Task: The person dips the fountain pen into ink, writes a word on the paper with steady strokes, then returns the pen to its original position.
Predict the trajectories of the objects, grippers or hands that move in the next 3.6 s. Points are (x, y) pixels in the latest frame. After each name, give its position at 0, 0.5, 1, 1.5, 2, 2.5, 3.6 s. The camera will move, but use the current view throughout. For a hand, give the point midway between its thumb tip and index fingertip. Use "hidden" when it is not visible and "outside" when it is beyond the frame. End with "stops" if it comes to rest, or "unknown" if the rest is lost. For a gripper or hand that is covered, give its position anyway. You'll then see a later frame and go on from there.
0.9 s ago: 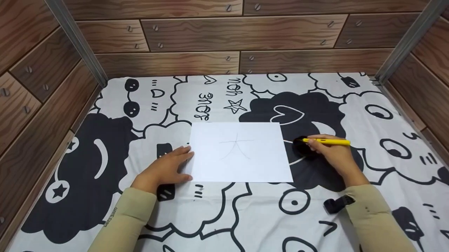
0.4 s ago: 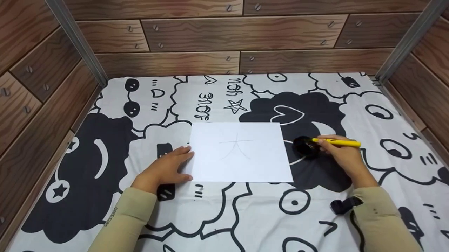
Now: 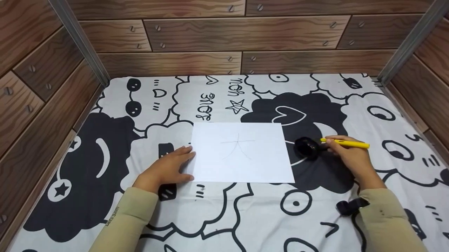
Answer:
yellow fountain pen: (344, 143) (346, 141) (341, 145) (334, 147) (335, 149) (334, 155) (327, 158)
right hand: (328, 142) (331, 142) (333, 140) (336, 139) (335, 147) (332, 153) (328, 154)

